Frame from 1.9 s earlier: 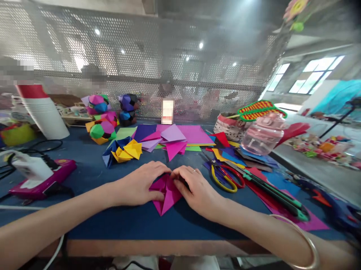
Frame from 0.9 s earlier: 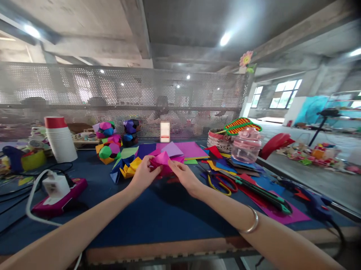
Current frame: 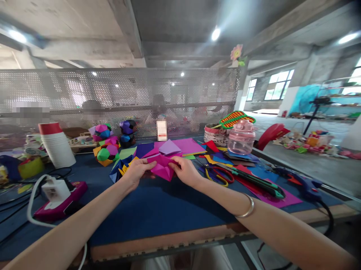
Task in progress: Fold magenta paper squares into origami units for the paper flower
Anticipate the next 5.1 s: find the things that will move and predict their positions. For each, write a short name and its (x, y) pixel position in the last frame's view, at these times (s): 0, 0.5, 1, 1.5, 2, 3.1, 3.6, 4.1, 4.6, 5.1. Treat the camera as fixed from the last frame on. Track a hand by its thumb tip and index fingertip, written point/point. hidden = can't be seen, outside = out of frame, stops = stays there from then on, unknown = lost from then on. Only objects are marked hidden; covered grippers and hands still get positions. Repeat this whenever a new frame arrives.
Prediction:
left hand: (158, 161)/(158, 162) (164, 170)/(166, 170) (154, 158)/(155, 157) (159, 162)/(159, 157) (162, 165)/(161, 160) (165, 172)/(165, 171) (159, 164)/(160, 163) unknown
right hand: (166, 164)/(166, 161) (167, 163)/(168, 160) (163, 170)/(162, 168) (164, 168)/(163, 167) (163, 172)/(162, 170) (162, 171)/(162, 169) (167, 171)/(162, 161) (163, 174)/(162, 175) (163, 172)/(165, 170) (161, 176)/(162, 173)

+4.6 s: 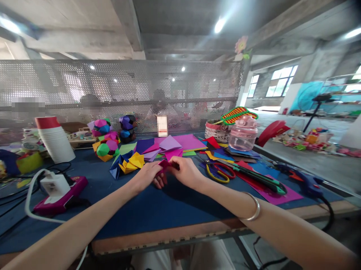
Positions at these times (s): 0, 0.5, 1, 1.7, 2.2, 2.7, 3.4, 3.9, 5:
magenta origami unit: (164, 166) (164, 167) (164, 167) (166, 170) (166, 161) (165, 160) (154, 162) (146, 164) (145, 159)
magenta paper square: (174, 154) (174, 154) (174, 154) (174, 154) (174, 154) (174, 154) (174, 154) (171, 157) (171, 164)
left hand: (170, 169)/(170, 170) (167, 168)/(165, 168) (167, 171)/(165, 168) (166, 176)/(163, 172) (161, 171)/(158, 168) (162, 171)/(158, 167) unknown
right hand: (164, 167)/(166, 166) (162, 171)/(163, 168) (162, 169)/(162, 165) (162, 175)/(160, 168) (164, 169)/(164, 164) (165, 167)/(165, 162) (170, 161)/(171, 157) (175, 160)/(175, 154) (168, 156)/(168, 152)

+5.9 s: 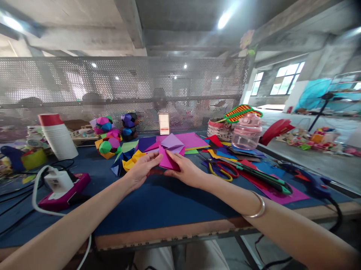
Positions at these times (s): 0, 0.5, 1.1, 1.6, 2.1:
magenta paper square: (168, 159) (166, 159) (165, 162) (161, 165) (166, 157)
left hand: (164, 156)/(166, 155) (165, 156)/(167, 153) (159, 153)/(161, 153) (160, 155)/(161, 156) (166, 165)/(163, 150)
right hand: (163, 173)/(163, 150) (165, 176)/(161, 153) (171, 155)/(175, 166) (176, 167)/(163, 160) (180, 177)/(167, 175)

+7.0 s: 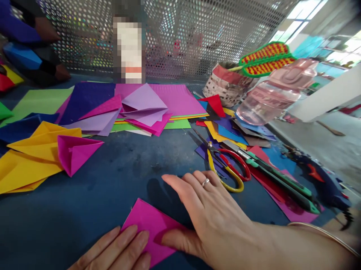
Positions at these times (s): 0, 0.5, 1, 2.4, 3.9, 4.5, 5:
magenta paper square: (152, 231) (155, 233) (151, 237) (126, 256) (140, 257) (134, 262) outside
green and black utility knife: (276, 178) (276, 178) (276, 178) (276, 178) (276, 178) (273, 169) (269, 160)
right hand: (157, 241)/(165, 178) (175, 233)/(170, 183) (155, 213)/(138, 202) (126, 202)/(122, 201) (138, 197)/(130, 193) (241, 174)/(237, 170) (267, 160)/(266, 148)

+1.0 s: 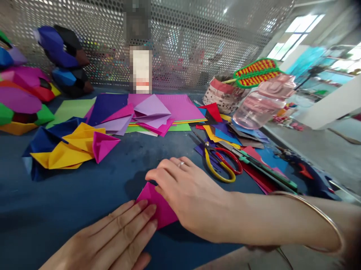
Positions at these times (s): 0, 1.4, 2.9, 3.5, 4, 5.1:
magenta paper square: (158, 207) (135, 225) (147, 227) (140, 227) (132, 236) (106, 251)
red and yellow scissors: (218, 157) (218, 157) (218, 157) (218, 157) (218, 157) (138, 226)
green and black utility knife: (265, 171) (265, 171) (265, 171) (260, 162) (256, 155) (268, 172)
left hand: (137, 242)/(156, 224) outside/(110, 259) (121, 223)/(141, 225) (129, 223)/(147, 213) (133, 245)/(152, 213) (115, 257)/(145, 216)
right hand: (161, 190)/(148, 182) (138, 184)/(135, 184) (148, 179)/(141, 177) (232, 167)/(230, 165) (256, 156)/(256, 148) (126, 226)/(120, 215)

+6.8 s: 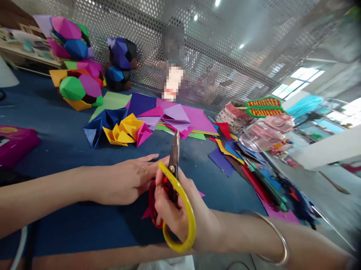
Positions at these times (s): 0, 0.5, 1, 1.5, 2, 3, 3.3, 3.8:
magenta paper square: (151, 210) (191, 192) (185, 193) (179, 193) (179, 193) (170, 155) (169, 159) (179, 167)
red and yellow scissors: (171, 194) (188, 190) (203, 186) (230, 185) (215, 162) (222, 165) stops

